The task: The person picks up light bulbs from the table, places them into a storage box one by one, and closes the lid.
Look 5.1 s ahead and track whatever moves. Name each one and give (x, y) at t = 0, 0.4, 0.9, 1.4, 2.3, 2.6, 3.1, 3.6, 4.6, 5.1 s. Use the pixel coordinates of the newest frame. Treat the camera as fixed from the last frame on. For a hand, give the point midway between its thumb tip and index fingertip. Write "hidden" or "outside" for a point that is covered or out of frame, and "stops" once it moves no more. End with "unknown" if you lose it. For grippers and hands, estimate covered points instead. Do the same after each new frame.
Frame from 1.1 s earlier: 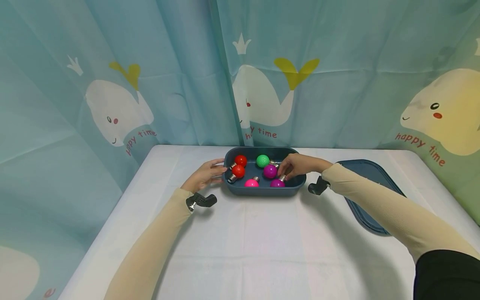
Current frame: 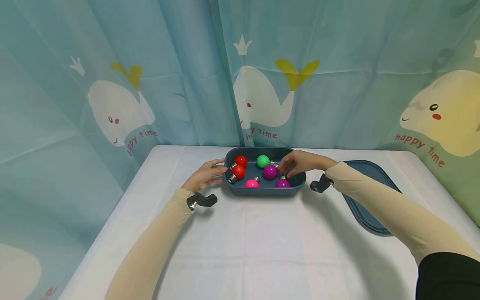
left hand: (225, 165) (224, 156) (236, 146) (275, 153) (335, 172) (342, 178) (349, 187) (349, 188) (340, 189) (337, 178)
right hand: (284, 174) (285, 165) (296, 151) (326, 146) (379, 165) (390, 172) (403, 184) (404, 190) (400, 196) (397, 189)

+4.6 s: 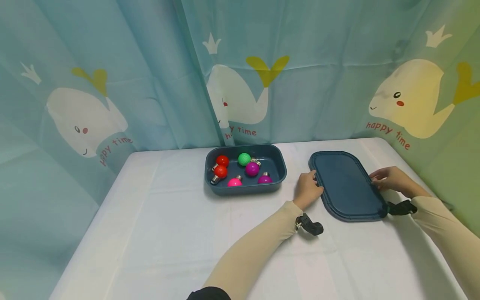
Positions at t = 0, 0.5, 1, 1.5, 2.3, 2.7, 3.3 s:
dark blue box lid: (347, 185) (342, 176) (345, 165) (341, 154) (328, 129) (313, 125) (308, 122)
left hand: (319, 180) (315, 170) (313, 162) (306, 149) (283, 132) (271, 125) (266, 121)
right hand: (373, 181) (370, 175) (374, 163) (374, 150) (355, 132) (345, 133) (351, 119)

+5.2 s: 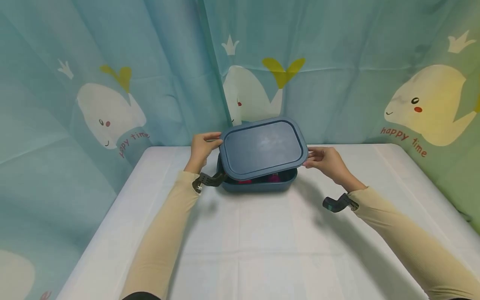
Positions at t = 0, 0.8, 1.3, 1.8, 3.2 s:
dark blue box lid: (263, 148) (257, 158) (256, 162) stops
left hand: (221, 137) (220, 148) (221, 152) (220, 152) (221, 165)
right hand: (306, 157) (296, 172) (295, 175) (294, 173) (295, 170)

